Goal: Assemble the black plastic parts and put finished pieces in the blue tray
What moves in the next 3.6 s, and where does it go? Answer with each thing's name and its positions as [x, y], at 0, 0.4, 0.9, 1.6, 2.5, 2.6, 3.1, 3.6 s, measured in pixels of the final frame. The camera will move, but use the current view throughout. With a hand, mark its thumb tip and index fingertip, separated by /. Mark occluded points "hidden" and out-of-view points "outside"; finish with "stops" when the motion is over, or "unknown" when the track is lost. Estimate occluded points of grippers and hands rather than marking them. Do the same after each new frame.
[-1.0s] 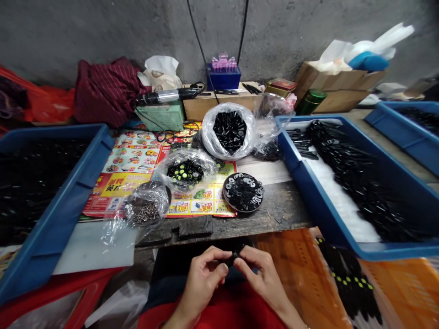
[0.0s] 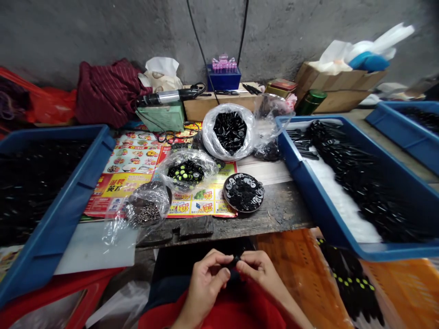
black plastic clip with a green dot: [235, 261] [234, 259] [237, 251] [235, 256] [234, 258] [235, 258] [236, 260] [240, 262]
left hand: [233, 269]/[234, 264] [234, 265]/[233, 256] [233, 266]/[229, 257] [227, 274]/[228, 264] [223, 275]/[226, 269] [221, 274]/[225, 268] [225, 278]/[221, 265] [235, 285]/[223, 269]
right hand: [234, 261]/[240, 282] [235, 255]/[234, 255] [234, 260]/[232, 249] [229, 264]/[225, 253] [229, 267]/[224, 254] [229, 267]/[224, 254] [235, 272]/[228, 258] [243, 265]/[234, 253]

